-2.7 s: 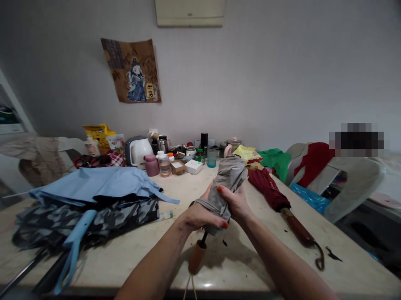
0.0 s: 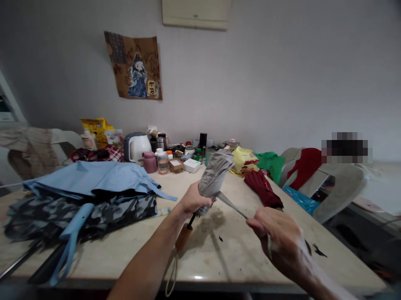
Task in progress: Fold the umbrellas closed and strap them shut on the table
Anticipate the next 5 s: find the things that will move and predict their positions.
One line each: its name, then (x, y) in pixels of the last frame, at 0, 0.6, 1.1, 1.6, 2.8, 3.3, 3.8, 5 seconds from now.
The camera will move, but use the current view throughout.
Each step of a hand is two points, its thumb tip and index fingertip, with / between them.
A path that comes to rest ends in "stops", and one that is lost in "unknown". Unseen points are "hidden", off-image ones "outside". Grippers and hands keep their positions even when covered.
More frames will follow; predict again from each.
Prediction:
grey folding umbrella with wooden handle: (207, 190) (250, 232) (220, 201) (212, 193) (215, 195) (214, 195) (210, 189) (258, 190)
left hand: (213, 204)/(214, 192) (222, 259)/(236, 238) (216, 223)/(229, 212) (208, 210)/(218, 203) (219, 212)/(220, 195) (219, 208)/(218, 192) (223, 199)/(216, 184) (213, 190)/(210, 185)
right hand: (252, 217)/(265, 235) (202, 196)/(207, 194) (224, 202)/(230, 208) (226, 198)/(223, 204) (224, 203)/(229, 217) (222, 204)/(227, 215) (217, 196)/(217, 201) (259, 200)/(259, 187)

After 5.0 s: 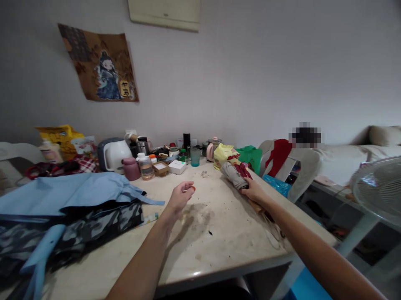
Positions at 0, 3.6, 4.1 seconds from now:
grey folding umbrella with wooden handle: (240, 182) (245, 191) hidden
light blue folding umbrella: (66, 197) (217, 130) (204, 82)
right hand: (242, 190)/(240, 179) (197, 151)/(194, 158) (198, 139)/(196, 143)

